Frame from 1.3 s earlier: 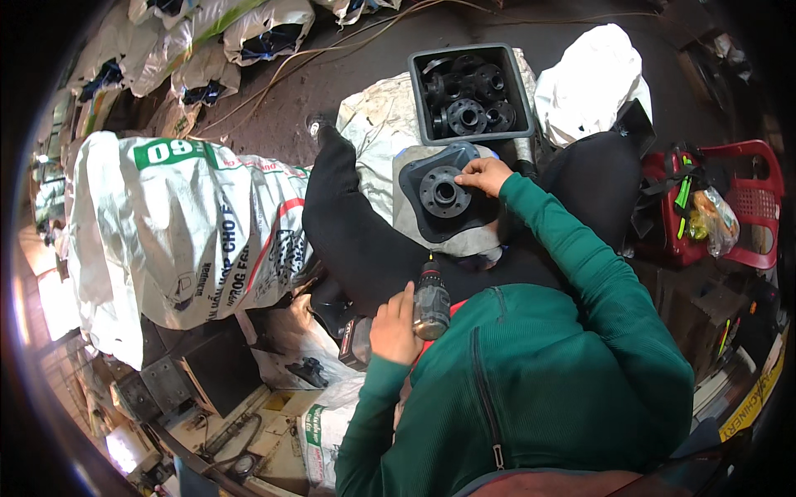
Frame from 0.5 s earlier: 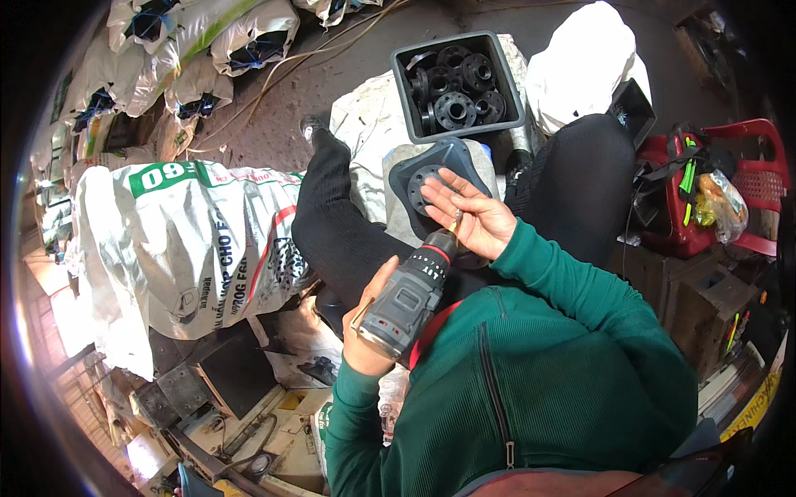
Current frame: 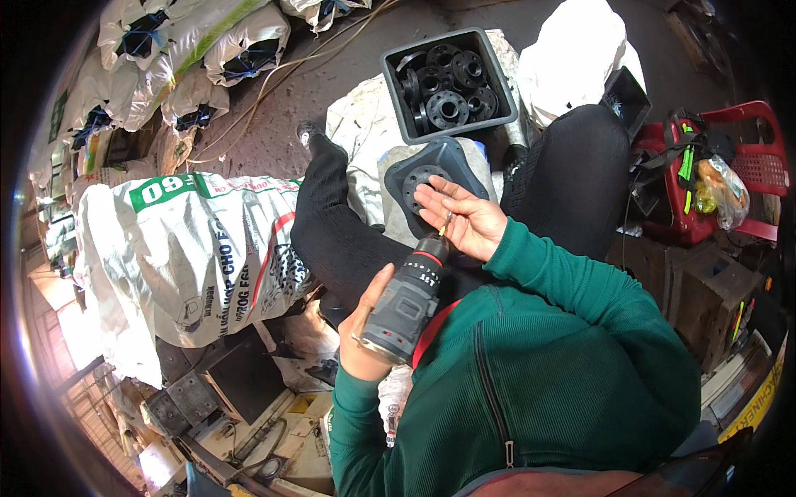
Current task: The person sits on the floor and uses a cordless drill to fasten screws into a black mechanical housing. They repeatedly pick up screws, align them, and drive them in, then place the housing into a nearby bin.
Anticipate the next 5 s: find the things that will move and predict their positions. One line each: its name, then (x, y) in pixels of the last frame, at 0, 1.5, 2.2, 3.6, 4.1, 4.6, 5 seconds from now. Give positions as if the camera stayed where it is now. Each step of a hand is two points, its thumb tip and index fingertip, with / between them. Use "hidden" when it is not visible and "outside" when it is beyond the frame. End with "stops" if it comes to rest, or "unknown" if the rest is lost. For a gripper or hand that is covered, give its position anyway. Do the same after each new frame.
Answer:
grey cordless drill: (405, 303) (376, 256) (390, 249) (403, 301) (413, 296) stops
left hand: (415, 320)/(396, 276) (393, 281)/(374, 239) (399, 275)/(387, 234) (413, 321)/(395, 291) (424, 322)/(395, 282) (424, 323)/(400, 282) (416, 319)/(396, 281)
right hand: (444, 199)/(430, 179) (445, 201)/(443, 200) (433, 185)/(435, 177) (617, 94)/(618, 89) (599, 97)/(604, 99) (603, 99)/(604, 94) (621, 91)/(610, 88)

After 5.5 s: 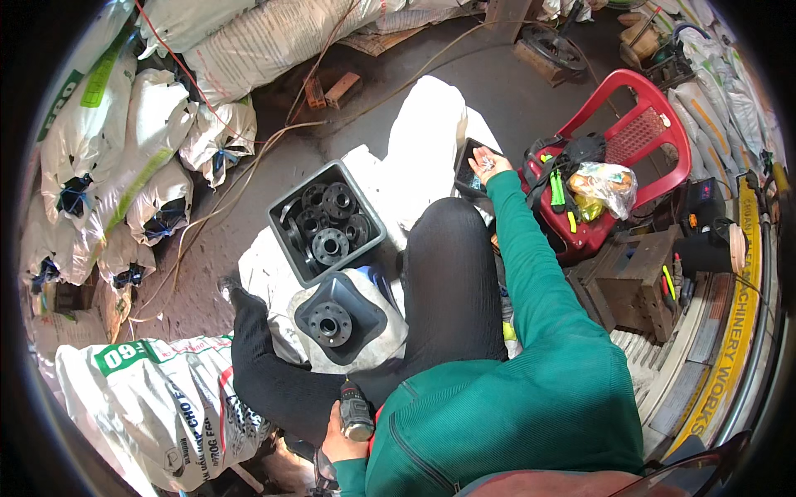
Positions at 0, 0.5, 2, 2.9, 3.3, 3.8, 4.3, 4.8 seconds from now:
grey cordless drill: (354, 411) (354, 410) (331, 415) (281, 364) (290, 359) (293, 356) (309, 386) (325, 389)
handful of silver screws: (486, 164) (490, 164) (358, 339) hidden hidden hidden (376, 307) (371, 326)
left hand: (366, 428)/(335, 403) (365, 429)/(335, 402) (337, 424)/(309, 394) (297, 380)/(282, 359) (298, 374)/(285, 350) (302, 370)/(287, 345) (328, 397)/(310, 369) (343, 400)/(322, 370)
right hand: (487, 154)/(482, 147) (493, 153)/(486, 146) (339, 322)/(333, 326) (346, 317)/(348, 314) (346, 321)/(350, 320) (348, 322)/(353, 323) (363, 288)/(350, 298) (356, 308)/(338, 314)

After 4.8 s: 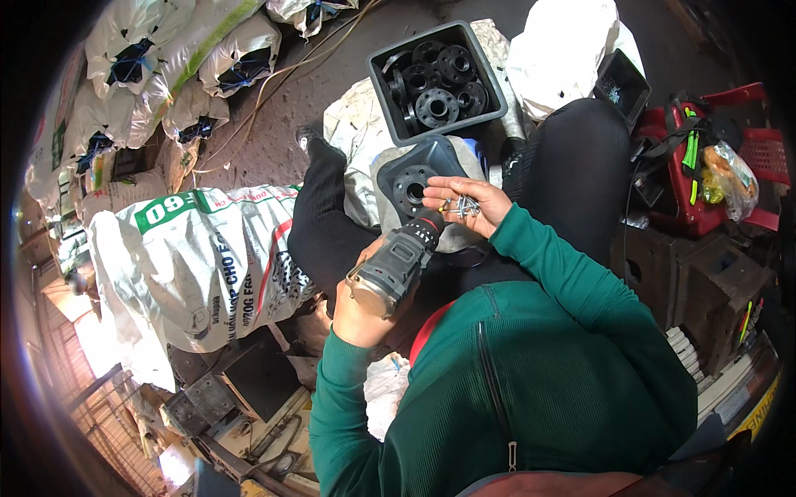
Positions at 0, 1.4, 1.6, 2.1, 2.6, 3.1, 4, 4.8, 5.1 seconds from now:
grey cordless drill: (394, 267) (369, 242) (370, 245) (369, 225) (380, 206) (380, 202) (396, 271) stops
handful of silver screws: (465, 206) (452, 210) (450, 212) hidden hidden hidden (464, 205) (456, 214) (454, 215)
left hand: (410, 284)/(398, 244) (384, 266)/(375, 229) (387, 268)/(380, 234) (383, 247)/(376, 212) (383, 225)/(381, 191) (388, 219)/(384, 189) (415, 292)/(404, 257) (411, 287)/(403, 253) (408, 289)/(401, 254)
right hand: (455, 182)/(431, 183) (433, 182)/(425, 195) (430, 185)/(422, 197) (450, 182)/(442, 189) (432, 195)/(434, 202) (432, 197)/(436, 204) (458, 184)/(433, 182) (449, 183)/(427, 190) (446, 184)/(426, 195)

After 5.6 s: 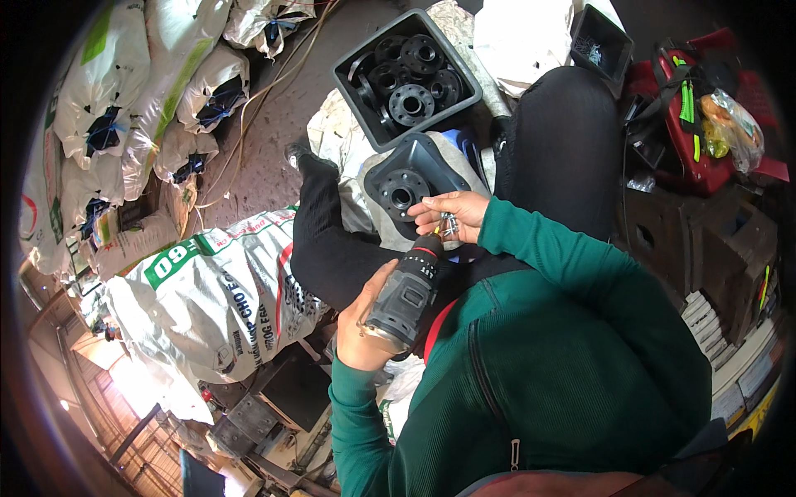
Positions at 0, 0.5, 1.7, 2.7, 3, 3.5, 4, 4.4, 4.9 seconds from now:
grey cordless drill: (404, 298) (388, 285) (374, 288) (382, 290) (368, 273) (375, 266) (387, 266) (398, 268) (397, 242)
handful of silver screws: (448, 225) (448, 209) (448, 219) (452, 220) (467, 219) hidden hidden hidden hidden
left hand: (408, 309)/(392, 265) (398, 297)/(388, 261) (392, 304)/(374, 266) (391, 299)/(379, 266) (386, 288)/(373, 256) (384, 279)/(378, 247) (394, 274)/(387, 242) (409, 270)/(392, 227) (402, 273)/(388, 226)
right hand: (425, 197)/(413, 212) (436, 178)/(419, 194) (429, 196)/(420, 203) (427, 202)/(420, 205) (445, 194)/(436, 200) (429, 191)/(429, 199) (423, 191)/(423, 196) (420, 195)/(422, 202) (423, 185)/(434, 189)

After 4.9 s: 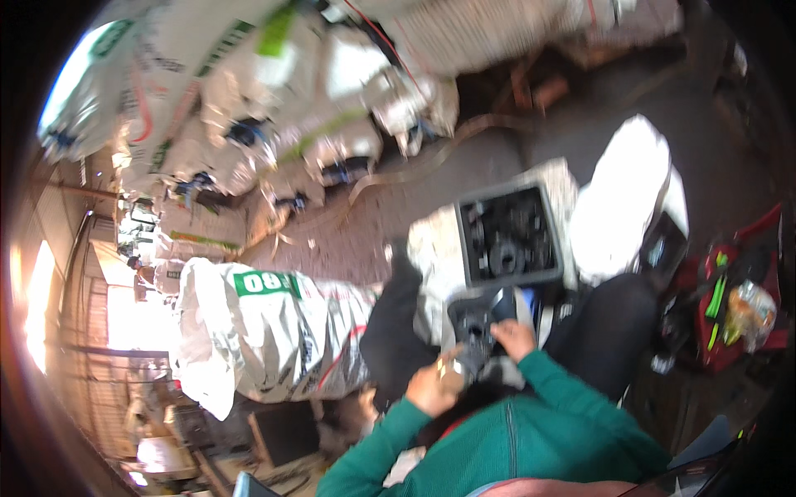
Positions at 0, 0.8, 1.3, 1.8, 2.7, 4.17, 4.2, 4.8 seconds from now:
grey cordless drill: (460, 365) (417, 434) (417, 434) (417, 434) (417, 434) (425, 425) (427, 425) (416, 409)
black square housing with round flange: (480, 326) (327, 414) hidden hidden hidden hidden hidden hidden
handful of silver screws: hidden hidden (456, 321) (476, 324) (564, 330) (511, 365) (510, 366) (505, 363)
left hand: (455, 389)/(461, 352) (342, 430)/(338, 421) (315, 415)/(301, 408) (268, 290)/(260, 283) (448, 304)/(452, 303) (441, 441)/(433, 411) (441, 439)/(434, 409) (432, 430)/(430, 407)
right hand: (492, 328)/(498, 333) (417, 339)/(405, 343) (444, 297)/(425, 289) (468, 316)/(452, 280) (563, 317)/(551, 288) (513, 356)/(495, 330) (512, 356)/(494, 330) (499, 343)/(481, 338)

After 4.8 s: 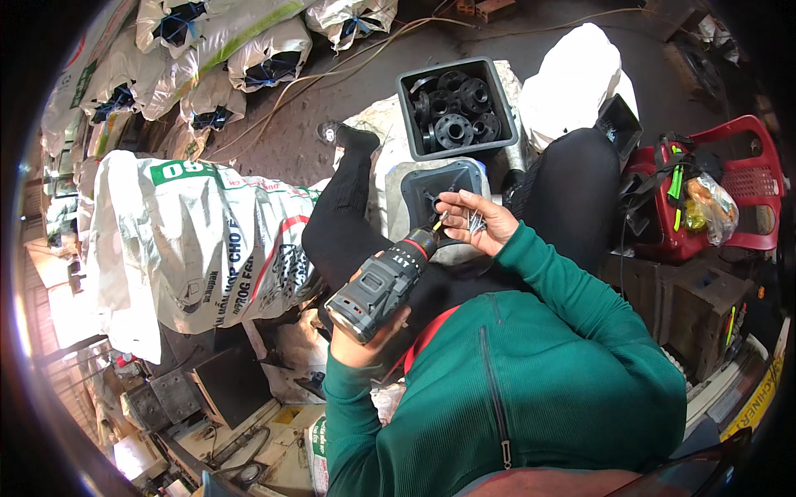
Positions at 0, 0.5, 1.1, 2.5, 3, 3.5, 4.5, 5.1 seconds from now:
grey cordless drill: (379, 286) (370, 279) (389, 281) (336, 291) (347, 284) (381, 252) (367, 214) (385, 208)
black round flange with holes: (453, 130) (453, 130) (453, 130) (452, 132) (446, 201) (440, 207) (428, 213) (430, 219)
handful of silver screws: (475, 222) (469, 242) (473, 233) hidden hidden hidden hidden hidden
left hand: (403, 316)/(397, 281) (396, 302)/(386, 274) (406, 301)/(399, 277) (362, 305)/(348, 293) (373, 305)/(350, 275) (397, 274)/(379, 236) (382, 243)/(373, 224) (393, 232)/(383, 211)
right hand: (465, 198)/(442, 196) (448, 224)/(430, 224) (458, 209)/(450, 208) (453, 138)/(458, 135) (435, 211)/(449, 206) (443, 200)/(452, 190) (437, 192)/(445, 205) (444, 205)/(456, 214)

